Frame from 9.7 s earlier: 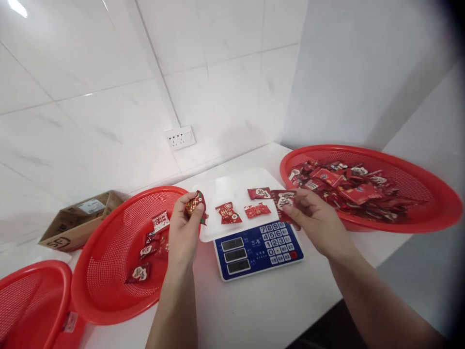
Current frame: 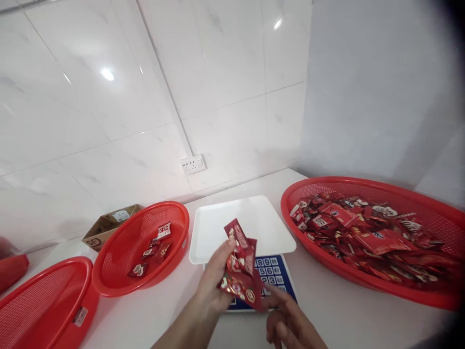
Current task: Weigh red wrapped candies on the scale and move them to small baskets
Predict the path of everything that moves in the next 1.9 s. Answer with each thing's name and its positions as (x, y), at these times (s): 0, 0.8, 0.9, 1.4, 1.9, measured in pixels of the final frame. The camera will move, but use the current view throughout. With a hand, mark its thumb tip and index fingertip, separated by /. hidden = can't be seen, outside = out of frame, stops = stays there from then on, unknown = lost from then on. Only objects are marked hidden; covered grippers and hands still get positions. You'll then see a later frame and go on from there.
bunch of red wrapped candies: (241, 267) (226, 296) (226, 296) (242, 283) (240, 282)
left hand: (236, 236)/(244, 243) (210, 268)/(209, 260) (208, 263)/(208, 256) (212, 265)/(212, 251) (215, 264)/(221, 259)

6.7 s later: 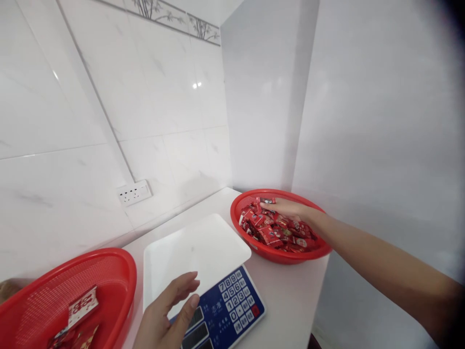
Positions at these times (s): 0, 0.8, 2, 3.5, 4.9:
small red candy with black-and-white picture: (267, 202) (169, 267) (183, 256) stops
small red candy with black-and-white picture: hidden (190, 250) (198, 275) (154, 280) (141, 295)
orange-red candy with yellow lettering: hidden hidden hidden (288, 210) (205, 252)
right hand: (257, 205)/(258, 210) (185, 260)/(185, 255) (200, 290)/(187, 250) (288, 219)/(277, 205) (252, 213)/(245, 206)

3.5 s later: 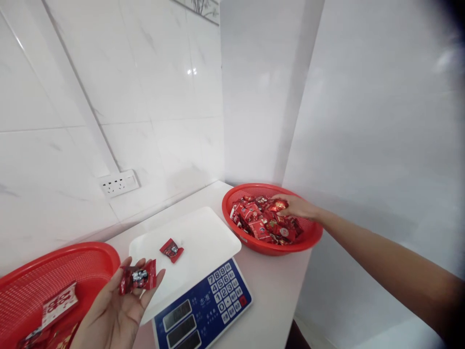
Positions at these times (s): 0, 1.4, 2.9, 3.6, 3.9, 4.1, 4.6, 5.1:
small red candy with black-and-white picture: (139, 277) (124, 295) (122, 300) (128, 298) stops
orange-red candy with yellow lettering: (279, 205) (195, 247) stops
red candy with pale print: hidden (247, 200) (206, 236) stops
left hand: (122, 274)/(127, 260) (118, 280)/(120, 268) (122, 279)/(124, 268) (134, 274)/(131, 263) (134, 273)/(131, 263) (131, 275)/(127, 269) (137, 276)/(128, 267) (135, 277)/(129, 269)
right hand: (278, 214)/(268, 200) (244, 207)/(237, 200) unknown

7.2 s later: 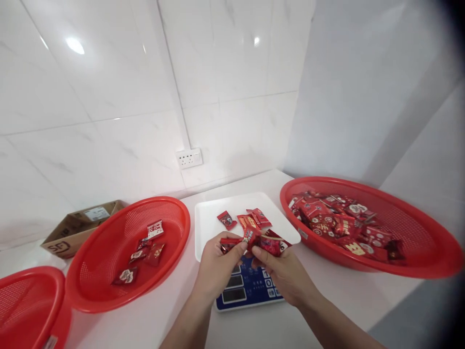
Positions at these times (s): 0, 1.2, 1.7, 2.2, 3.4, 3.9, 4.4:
small red candy with black-and-white picture: (230, 244) (243, 255) (226, 242) (219, 239) (225, 237) (239, 241) (239, 241)
dark red candy packet with white emblem: (272, 245) (266, 263) (274, 254) (283, 249) (277, 239) stops
red candy with gold end: (251, 238) (252, 257) (249, 251) (244, 241) (230, 227) (228, 229) (218, 226)
left hand: (248, 242)/(245, 245) (259, 259)/(261, 251) (243, 240)/(240, 236) (234, 234)/(233, 234) (230, 237)/(230, 221) (232, 234)/(231, 220) (207, 229)/(208, 221)
right hand: (253, 246)/(251, 239) (247, 267)/(248, 253) (256, 258)/(251, 254) (261, 246)/(258, 245) (271, 240)/(269, 244) (275, 243)/(273, 246) (275, 243)/(273, 240)

